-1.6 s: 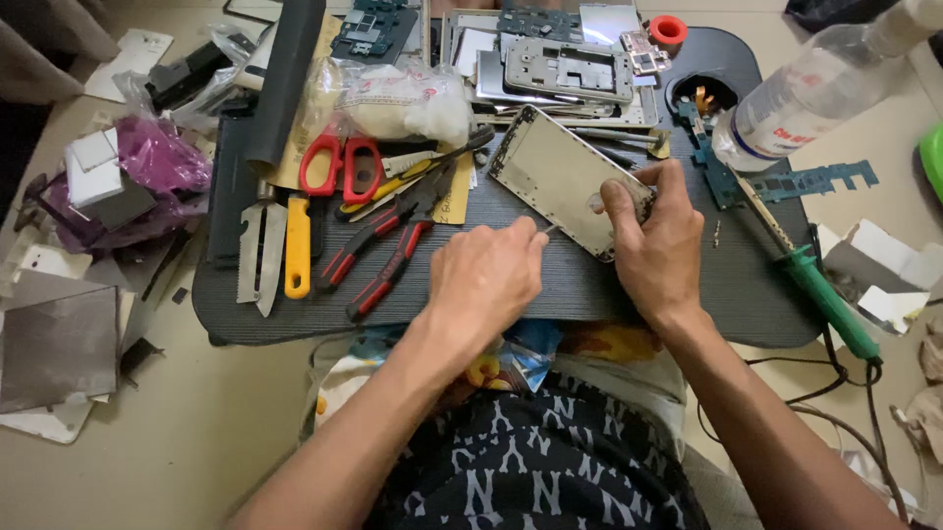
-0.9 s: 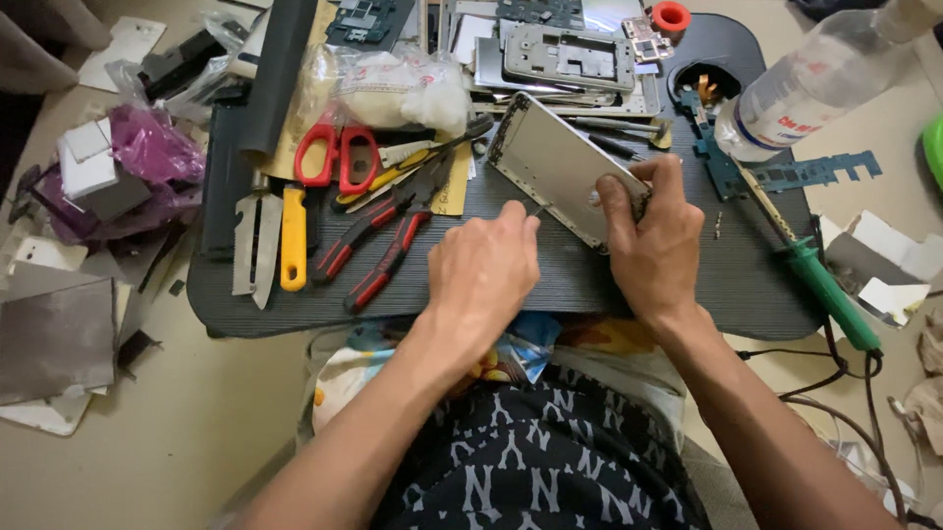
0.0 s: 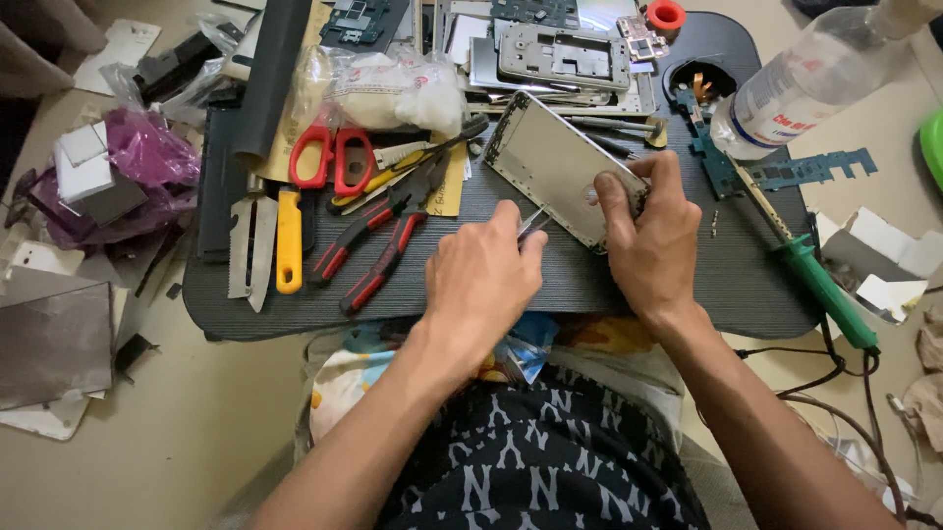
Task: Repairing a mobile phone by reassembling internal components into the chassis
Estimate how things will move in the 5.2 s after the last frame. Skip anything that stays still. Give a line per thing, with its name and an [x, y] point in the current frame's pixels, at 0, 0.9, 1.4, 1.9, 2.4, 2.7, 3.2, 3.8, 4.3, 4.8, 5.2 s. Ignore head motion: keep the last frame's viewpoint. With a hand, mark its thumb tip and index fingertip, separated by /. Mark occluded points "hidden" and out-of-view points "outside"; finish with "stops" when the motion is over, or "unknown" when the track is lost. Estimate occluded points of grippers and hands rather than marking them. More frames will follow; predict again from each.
silver phone chassis: [564, 171] [565, 169] [568, 170] [566, 170] [567, 169] [569, 169] [599, 172] [588, 200] [565, 238] stops
metal tweezers: [529, 224] [535, 216] [537, 210] [531, 216] [534, 210] [528, 206] [521, 201] [504, 198] [487, 204] [484, 214] [500, 211]
left hand: [537, 239]/[509, 246] [536, 230]/[514, 236] [531, 215]/[509, 242] [538, 226]/[514, 235] [535, 218]/[510, 251] [533, 213]/[510, 247] [527, 208]/[514, 229] [512, 212]/[510, 195] [511, 195]/[494, 199] [499, 214]/[475, 222] [504, 217]/[486, 207]
right hand: [595, 174]/[623, 171] [601, 175]/[624, 169] [600, 171]/[621, 170] [599, 174]/[622, 171] [601, 174]/[623, 170] [604, 174]/[626, 173] [604, 186]/[624, 195] [583, 205]/[667, 131] [531, 270]/[568, 189] [525, 283]/[562, 197] [527, 283]/[562, 198]

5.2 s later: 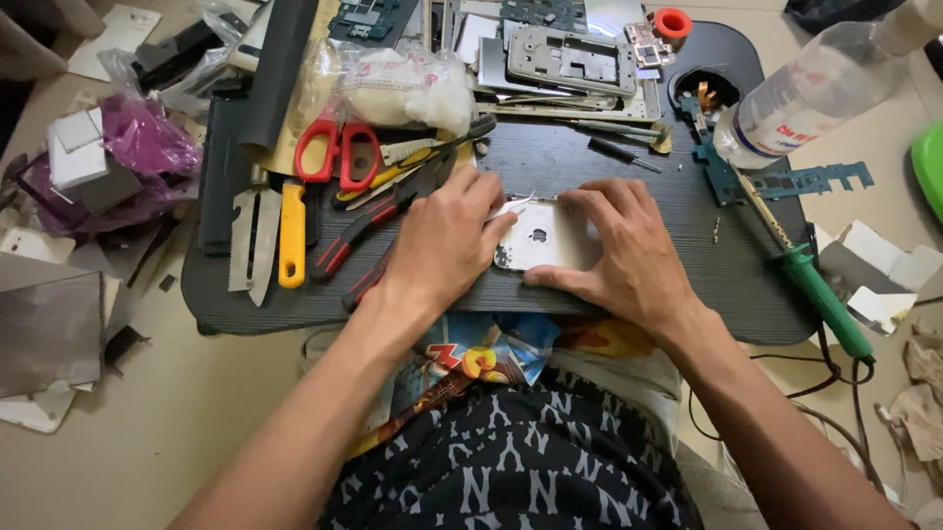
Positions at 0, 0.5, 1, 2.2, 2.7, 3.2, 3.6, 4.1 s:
metal tweezers: [504, 209] [501, 208] [506, 211] [508, 205] [518, 207] [531, 211] [522, 211] [534, 208]
left hand: [507, 215]/[490, 205] [507, 213]/[487, 209] [503, 217]/[494, 205] [514, 215]/[500, 210] [522, 221]/[503, 215] [532, 220]/[519, 216] [532, 220]/[513, 215] [539, 217]/[520, 214]

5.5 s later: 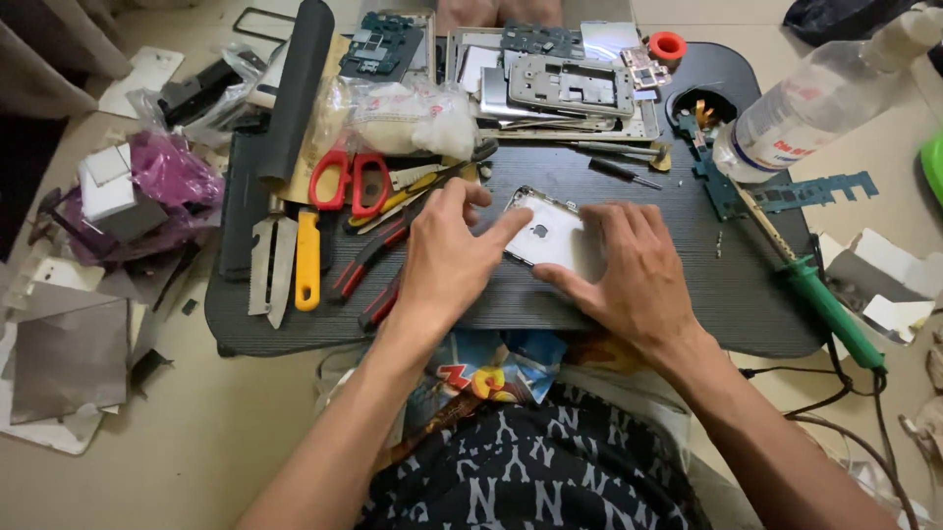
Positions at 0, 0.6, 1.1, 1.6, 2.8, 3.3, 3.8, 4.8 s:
metal tweezers: [485, 209] [519, 203] [527, 199] [544, 194] hidden hidden [551, 206] [546, 199]
left hand: [532, 213]/[484, 209] [525, 218]/[509, 206] [507, 209]/[520, 186] [541, 195]/[530, 199] [537, 196]/[530, 199] [543, 201]/[534, 203] [556, 204]/[545, 206] [519, 191]/[520, 175]
right hand: [535, 268]/[585, 217] [549, 275]/[589, 212] [543, 271]/[584, 211] [533, 267]/[583, 209] [529, 271]/[585, 206] [530, 271]/[583, 203] [529, 270]/[586, 201] [557, 219]/[575, 200]

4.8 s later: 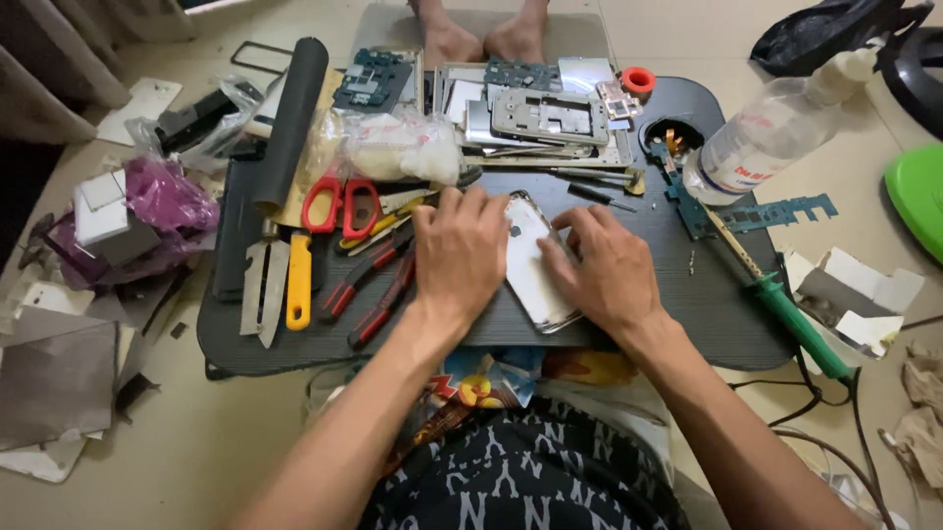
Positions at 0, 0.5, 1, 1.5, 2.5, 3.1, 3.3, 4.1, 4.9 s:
left hand: [505, 221]/[505, 207] [520, 226]/[515, 226] [526, 233]/[520, 226] [533, 240]/[526, 241] [462, 210]/[454, 202] [512, 217]/[503, 219] [527, 216]/[516, 218] stops
right hand: [540, 246]/[557, 229] [560, 237]/[549, 211] [558, 221]/[533, 200] [562, 219]/[538, 196] [557, 218]/[548, 200] [568, 207]/[551, 195] [559, 217]/[550, 201] [548, 231]/[547, 221] [564, 215]/[548, 206]

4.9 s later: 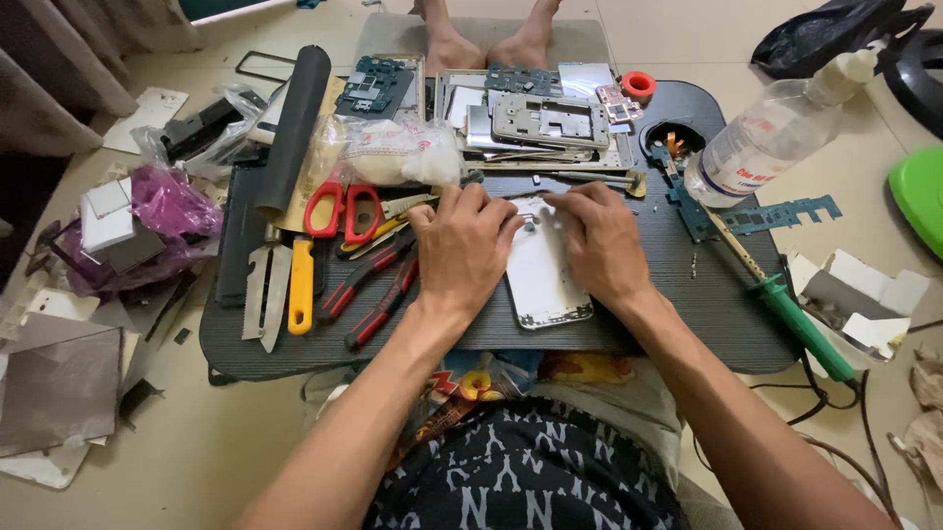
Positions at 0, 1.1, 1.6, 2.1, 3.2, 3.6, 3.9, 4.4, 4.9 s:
silver phone chassis: [541, 264] [547, 281] [545, 282] [550, 281] stops
left hand: [521, 216]/[511, 213] [516, 224]/[506, 223] [515, 219]/[503, 218] [519, 234]/[507, 231] [531, 240]/[519, 239] [521, 232]/[511, 230] [529, 237]/[518, 238] [523, 231]/[512, 233] [545, 253]/[535, 246]
right hand: [561, 211]/[544, 202] [547, 225]/[533, 215] [546, 222]/[536, 214] [544, 223]/[536, 217] [549, 221]/[539, 215] stops

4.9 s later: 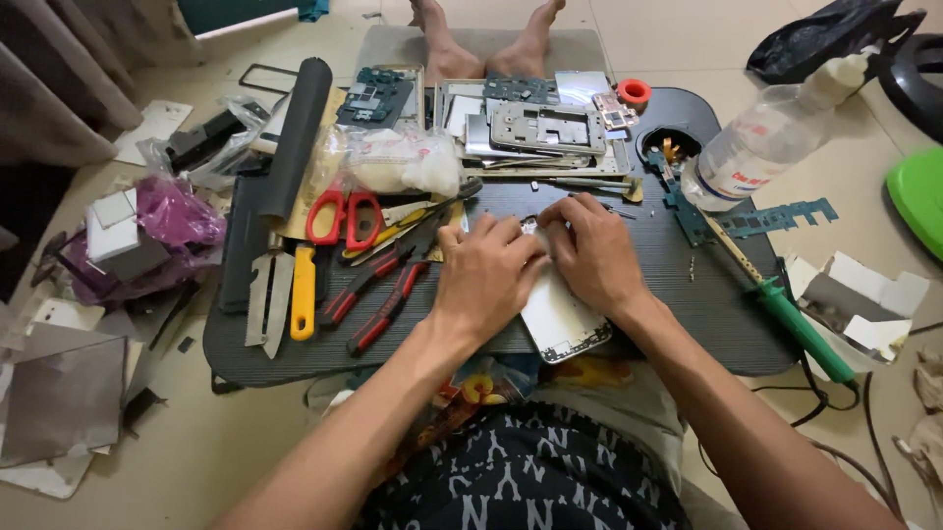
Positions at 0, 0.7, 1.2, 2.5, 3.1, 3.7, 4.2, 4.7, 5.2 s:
left hand: [546, 262]/[536, 254] [543, 250]/[533, 249] [540, 248]/[529, 243] [530, 244]/[521, 237] stops
right hand: [553, 226]/[541, 224] [554, 223]/[543, 223] [554, 223]/[543, 224] [554, 222]/[540, 211] [544, 243]/[539, 230] [552, 244]/[540, 229] [562, 241]/[546, 219] [568, 241]/[548, 219] [556, 234]/[549, 212]

